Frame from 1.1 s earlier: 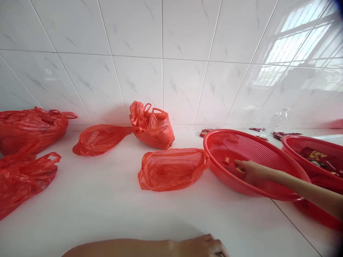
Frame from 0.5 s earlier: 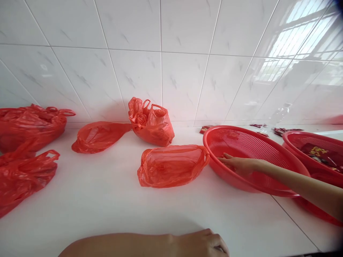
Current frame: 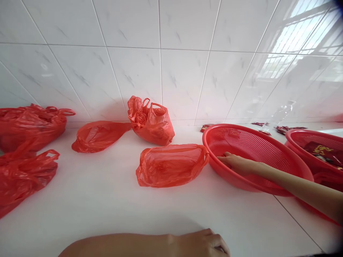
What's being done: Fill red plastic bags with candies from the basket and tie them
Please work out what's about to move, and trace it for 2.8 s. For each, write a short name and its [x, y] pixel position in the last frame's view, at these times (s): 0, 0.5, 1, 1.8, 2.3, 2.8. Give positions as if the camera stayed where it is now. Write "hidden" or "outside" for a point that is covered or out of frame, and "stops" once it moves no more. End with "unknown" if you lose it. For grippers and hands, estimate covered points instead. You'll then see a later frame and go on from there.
handful of wrapped candies: hidden hidden [228, 136] [168, 168] stops

